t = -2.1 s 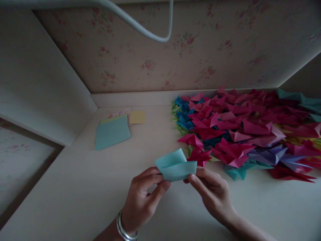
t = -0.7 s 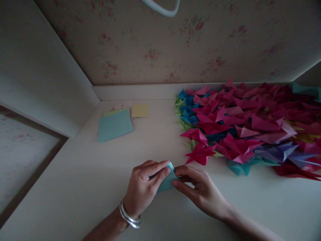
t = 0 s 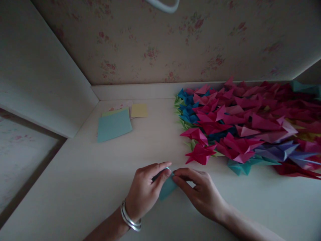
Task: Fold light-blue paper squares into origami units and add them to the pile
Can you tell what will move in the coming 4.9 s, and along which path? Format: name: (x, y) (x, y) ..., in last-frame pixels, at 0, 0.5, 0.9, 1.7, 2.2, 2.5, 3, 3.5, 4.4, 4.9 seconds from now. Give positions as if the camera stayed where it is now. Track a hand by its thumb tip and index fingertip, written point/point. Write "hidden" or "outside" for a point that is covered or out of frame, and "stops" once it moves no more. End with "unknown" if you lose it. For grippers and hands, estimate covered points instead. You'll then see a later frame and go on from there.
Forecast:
light-blue folded origami paper: (167, 185) (165, 180) (165, 183) (164, 180) (167, 182) (166, 179) (167, 179) (173, 197) (167, 190) (183, 195)
left hand: (170, 171)/(174, 164) (160, 164)/(164, 163) (160, 165)/(165, 163) (157, 164)/(160, 161) (158, 164)/(161, 163) (156, 162)/(159, 160) (156, 163)/(159, 160) (172, 178)/(177, 173) (162, 165)/(165, 171) (165, 172)/(172, 169)
right hand: (174, 178)/(171, 180) (174, 179)/(172, 184) (176, 174)/(173, 172) (178, 168)/(175, 173) (180, 166)/(179, 178) (181, 162)/(175, 176) (173, 172)/(175, 189) (174, 187)/(184, 203) (181, 172)/(186, 193) (187, 166)/(192, 184)

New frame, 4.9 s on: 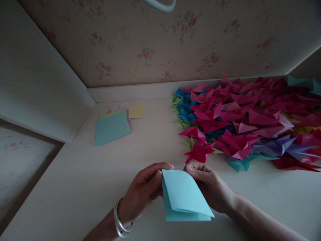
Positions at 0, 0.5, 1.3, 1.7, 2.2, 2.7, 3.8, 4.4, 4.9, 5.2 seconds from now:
light-blue folded origami paper: (183, 195) (184, 187) (177, 182) (171, 177) (169, 165) (163, 155) (165, 153) (166, 156) (165, 156) (168, 154)
left hand: (164, 173)/(171, 169) (165, 171)/(171, 170) (161, 163)/(164, 172) (153, 163)/(151, 161) (152, 165)/(161, 161) (155, 163)/(159, 162) (167, 172)/(168, 163) (167, 171)/(167, 166) (167, 171)/(165, 166) (161, 164)/(149, 146)
right hand: (186, 166)/(191, 183) (186, 162)/(191, 175) (186, 160)/(183, 170) (187, 169)/(182, 155) (189, 173)/(182, 164) (179, 184)/(174, 168) (184, 168)/(181, 174) (183, 166)/(184, 172) (183, 165)/(184, 165) (184, 163)/(183, 158)

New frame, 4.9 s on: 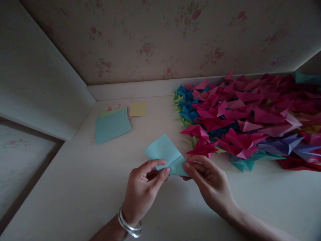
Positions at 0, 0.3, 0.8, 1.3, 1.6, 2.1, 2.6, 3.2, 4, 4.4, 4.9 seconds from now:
light-blue folded origami paper: (167, 155) (170, 153) (168, 153) (170, 158) (171, 160) (176, 163) (174, 160) (160, 153) (177, 169) (174, 157) (174, 159)
left hand: (169, 171)/(167, 165) (163, 163)/(150, 145) (162, 163)/(149, 148) (166, 166)/(166, 178) (165, 169)/(167, 179) (171, 172)/(173, 184) (173, 171)/(174, 178) (162, 161)/(164, 170) (161, 172)/(168, 162) (165, 172)/(169, 166) (165, 168)/(164, 156)
right hand: (185, 165)/(187, 164) (186, 163)/(186, 158) (186, 166)/(183, 159) (186, 167)/(184, 160) (184, 167)/(181, 159) (173, 174)/(175, 164) (176, 170)/(179, 166) (181, 167)/(183, 162) (188, 183)/(181, 175) (188, 175)/(183, 173) (186, 169)/(187, 176)

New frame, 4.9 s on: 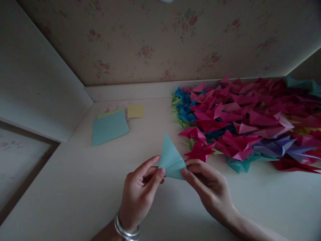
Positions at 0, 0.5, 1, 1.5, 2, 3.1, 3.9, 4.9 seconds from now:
light-blue folded origami paper: (171, 161) (174, 164) (174, 163) (172, 163) (171, 163) (174, 167) (169, 164) (182, 188)
left hand: (163, 170)/(162, 158) (169, 180)/(173, 172) (170, 178)/(173, 176) (168, 173)/(163, 157) (169, 172)/(173, 172) (170, 175)/(172, 178) (162, 166)/(163, 169) (172, 177)/(175, 182)
right hand: (183, 172)/(184, 178) (189, 166)/(195, 182) (188, 166)/(195, 182) (186, 167)/(193, 171) (184, 167)/(186, 169) (175, 174)/(179, 165) (177, 174)/(180, 160) (195, 191)/(185, 183)

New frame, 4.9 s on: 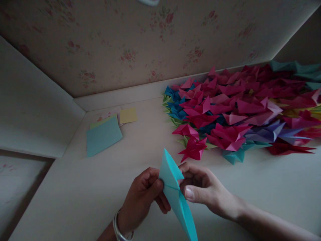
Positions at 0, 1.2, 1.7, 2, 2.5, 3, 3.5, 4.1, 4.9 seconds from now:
light-blue folded origami paper: (174, 189) (175, 188) (173, 188) (175, 189) (175, 189) (174, 179) (179, 187) (177, 187) (172, 185)
left hand: (164, 179)/(169, 183) (164, 181)/(167, 186) (162, 180)/(166, 185) (164, 181)/(168, 186) (164, 182)/(167, 187) (161, 173)/(165, 176) (166, 174)/(174, 174) (165, 174)/(166, 166) (161, 173)/(162, 168)
right hand: (184, 192)/(177, 184) (182, 189)/(176, 182) (183, 186)/(177, 185) (182, 185)/(176, 183) (182, 185)/(177, 183) (183, 174)/(180, 162) (180, 180)/(175, 158) (182, 178)/(173, 159) (176, 166)/(175, 173)

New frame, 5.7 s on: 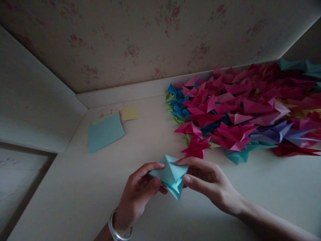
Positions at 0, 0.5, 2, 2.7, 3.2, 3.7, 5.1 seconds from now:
light-blue folded origami paper: (171, 175) (170, 175) (172, 182) (171, 184) (174, 180) (173, 180) (173, 191)
left hand: (162, 177)/(163, 167) (167, 190)/(169, 168) (165, 178)/(169, 167) (162, 173)/(166, 170) (175, 184)/(180, 180) (174, 183)/(181, 180) (177, 181)/(178, 182)
right hand: (183, 177)/(175, 167) (179, 180)/(174, 174) (179, 174)/(183, 183) (177, 177)/(183, 185) (175, 181)/(174, 184) (176, 180)/(176, 184) (169, 175)/(172, 176)

